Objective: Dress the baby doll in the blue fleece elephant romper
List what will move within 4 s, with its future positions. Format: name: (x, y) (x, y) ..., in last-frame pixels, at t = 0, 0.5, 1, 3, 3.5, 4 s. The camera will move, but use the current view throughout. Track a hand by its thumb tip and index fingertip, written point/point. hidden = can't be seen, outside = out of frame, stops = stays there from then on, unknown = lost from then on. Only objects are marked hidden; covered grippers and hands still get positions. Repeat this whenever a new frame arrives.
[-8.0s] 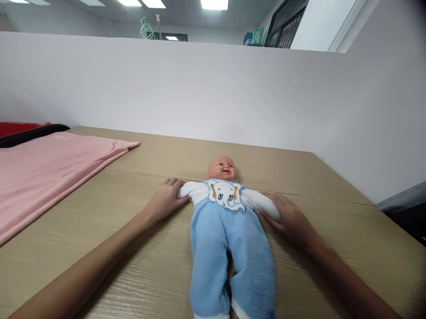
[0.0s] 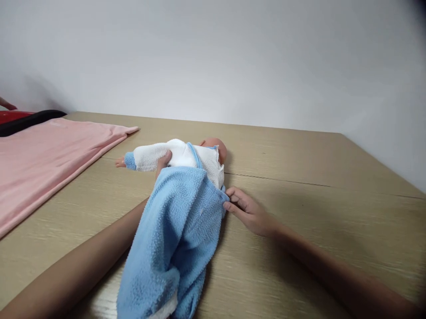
baby doll in blue elephant romper: (186, 197) (186, 197) (192, 195) (251, 218) (251, 219) (260, 225)
right hand: (222, 203)/(222, 206) (224, 206)/(224, 207) (230, 197)/(228, 182) unknown

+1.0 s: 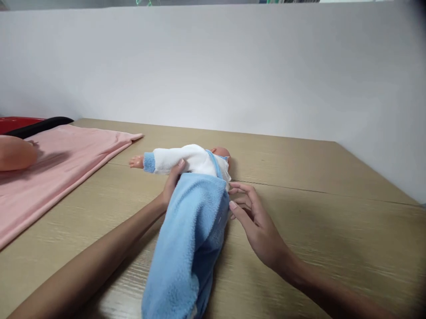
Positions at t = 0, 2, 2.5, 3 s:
baby doll in blue elephant romper: (196, 199) (251, 222) (251, 223) (259, 228)
left hand: (185, 157)/(202, 159) (205, 185)/(200, 183) (220, 194)/(215, 193) (228, 197)/(219, 190)

